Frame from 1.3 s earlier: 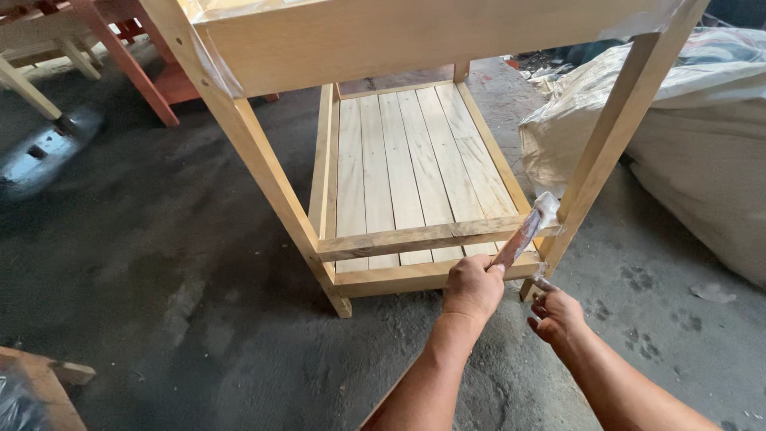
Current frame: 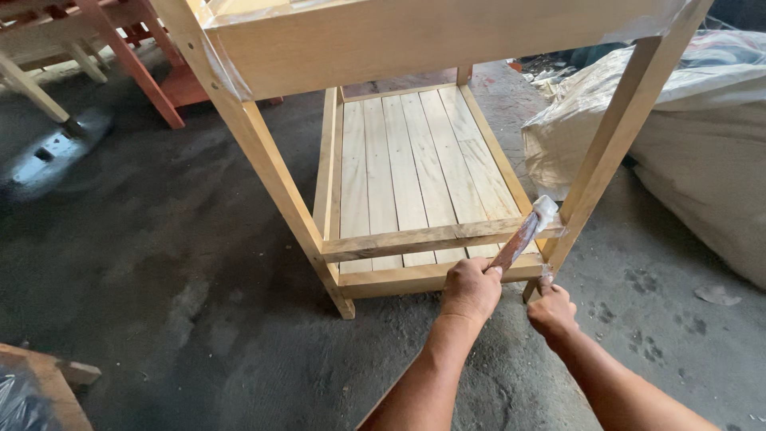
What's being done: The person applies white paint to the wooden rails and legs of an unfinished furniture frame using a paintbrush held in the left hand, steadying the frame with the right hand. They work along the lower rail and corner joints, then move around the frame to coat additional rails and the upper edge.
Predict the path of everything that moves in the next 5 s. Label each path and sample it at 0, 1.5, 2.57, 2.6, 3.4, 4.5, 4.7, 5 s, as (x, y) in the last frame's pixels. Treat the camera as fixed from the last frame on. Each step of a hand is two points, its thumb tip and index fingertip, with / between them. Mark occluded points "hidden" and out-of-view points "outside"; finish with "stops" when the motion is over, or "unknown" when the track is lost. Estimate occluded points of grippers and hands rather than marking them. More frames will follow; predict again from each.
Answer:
right hand: (535, 301)/(541, 274) (530, 282)/(534, 257) (534, 276)/(537, 256) (536, 275)/(539, 255) (559, 248)/(553, 210) (549, 283)/(551, 263) (550, 280)/(550, 266) (535, 272)/(535, 260)

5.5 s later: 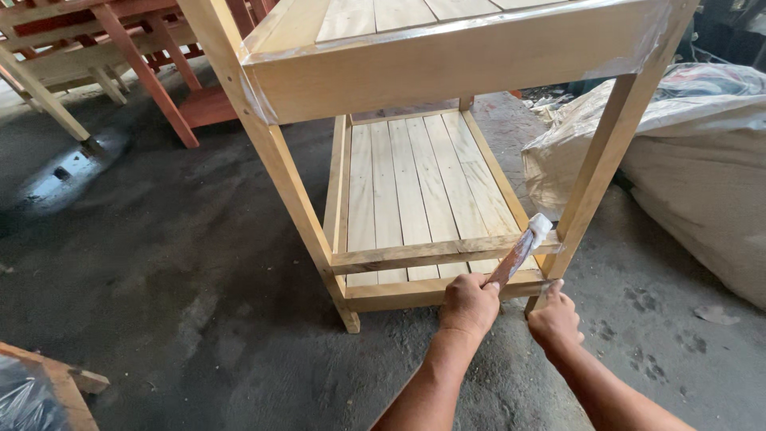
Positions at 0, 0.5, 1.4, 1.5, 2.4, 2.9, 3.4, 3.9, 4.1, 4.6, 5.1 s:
right hand: (537, 308)/(559, 279) (527, 320)/(546, 286) (515, 307)/(532, 282) (515, 304)/(529, 284) (535, 268)/(526, 261) (535, 303)/(532, 280) (546, 306)/(546, 267) (571, 323)/(547, 277) (560, 316)/(556, 279) (522, 293)/(529, 271) (543, 308)/(547, 266)

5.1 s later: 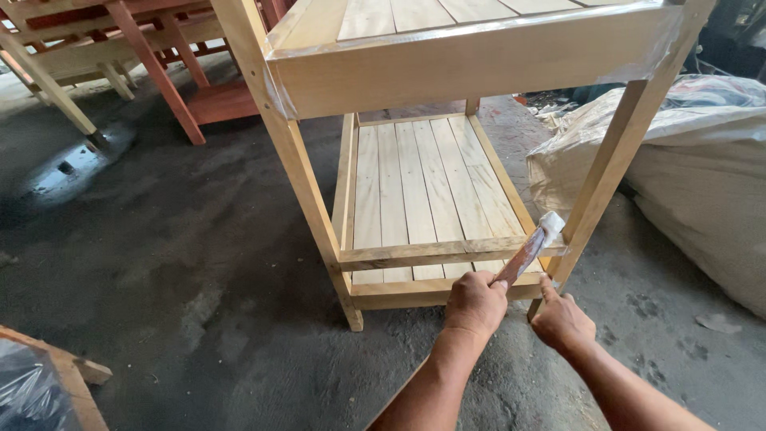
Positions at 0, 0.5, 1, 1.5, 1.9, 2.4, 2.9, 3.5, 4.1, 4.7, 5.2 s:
wooden stick applicator with white tip: (523, 257) (524, 258) (525, 255) (517, 258) (513, 260) (506, 262) (509, 261) (508, 255) (462, 252) (440, 242) (389, 275)
left hand: (505, 279)/(501, 282) (507, 279)/(502, 283) (507, 275)/(503, 282) (500, 280)/(496, 284) (496, 281)/(491, 285) (486, 284)/(486, 283) (491, 284)/(489, 284) (492, 276)/(486, 280) (443, 280)/(441, 286) (428, 282)/(434, 284) (385, 313)/(395, 320)
right hand: (543, 313)/(548, 272) (547, 323)/(551, 273) (534, 319)/(567, 280) (514, 300)/(535, 290) (504, 311)/(534, 289) (507, 306)/(518, 296) (521, 301)/(542, 289) (535, 282)/(551, 269) (498, 268)/(502, 228) (494, 241)/(496, 193) (442, 267)/(406, 223)

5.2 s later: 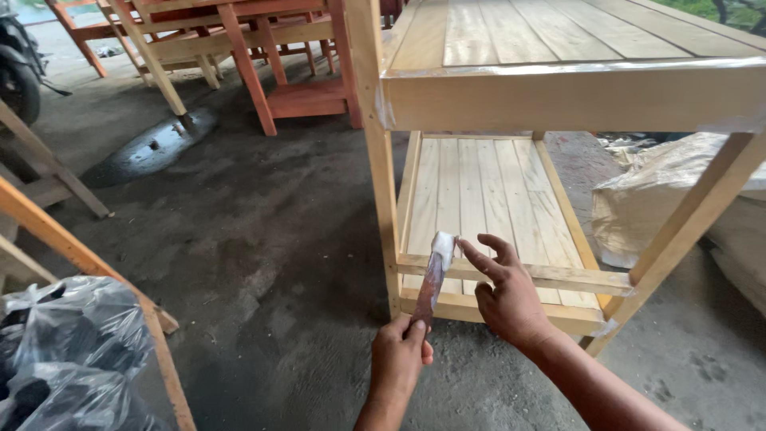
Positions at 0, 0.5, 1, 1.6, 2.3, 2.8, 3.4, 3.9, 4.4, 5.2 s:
wooden stick applicator with white tip: (431, 285) (418, 283) (416, 286) (401, 295) (396, 297) stops
left hand: (421, 320)/(430, 329) (409, 321)/(418, 315) (407, 324)/(415, 321) (398, 330)/(408, 334) (393, 333)/(403, 333) stops
right hand: (487, 286)/(457, 237) (469, 277)/(436, 235) (462, 280)/(440, 240) (436, 293)/(429, 263) (460, 300)/(425, 260) (457, 299)/(419, 269) (458, 303)/(420, 277) (449, 309)/(428, 268) (446, 300)/(419, 263) (452, 306)/(420, 275)

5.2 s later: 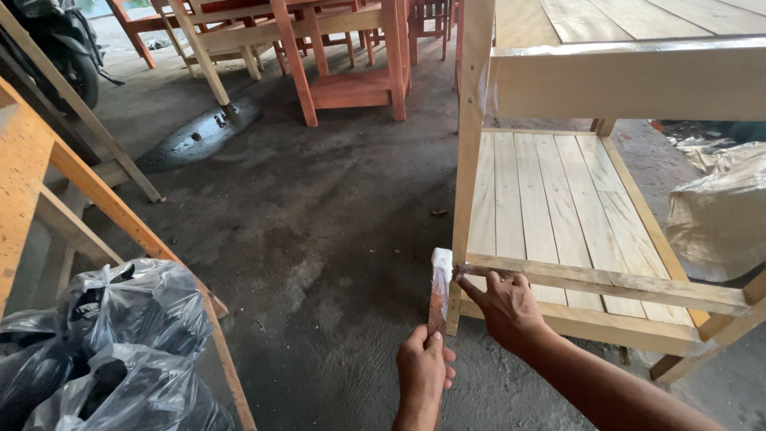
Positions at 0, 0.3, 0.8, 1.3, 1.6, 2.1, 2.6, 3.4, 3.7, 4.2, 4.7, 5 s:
right hand: (496, 309)/(462, 274) (502, 308)/(467, 273) (498, 305)/(464, 268) (495, 304)/(468, 278) (487, 291)/(458, 256) (480, 275)/(478, 248) (478, 290)/(475, 251) (490, 289)/(472, 263) (489, 288)/(476, 254) (489, 291)/(473, 249) (492, 298)/(474, 259) (487, 295)/(472, 250)

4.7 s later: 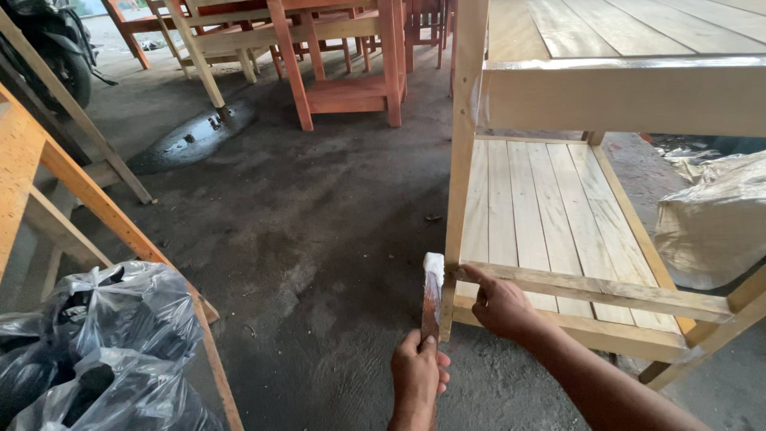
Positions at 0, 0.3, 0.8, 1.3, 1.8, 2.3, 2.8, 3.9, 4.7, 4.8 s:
wooden stick applicator with white tip: (431, 300) (430, 304) (436, 306) (430, 319) (431, 326) (432, 324) (428, 323) (432, 320) stops
left hand: (428, 340)/(438, 342) (428, 341)/(439, 345) (430, 345)/(440, 345) (428, 354)/(437, 364) (430, 360)/(441, 370) (430, 359)/(441, 368) stops
right hand: (484, 304)/(467, 265) (479, 301)/(465, 256) (485, 307)/(468, 272) (473, 325)/(469, 297) (470, 333)/(468, 297) (474, 334)/(469, 292) (479, 339)/(471, 294) (486, 347)/(464, 310) (496, 357)/(472, 310) (497, 359)/(469, 310)

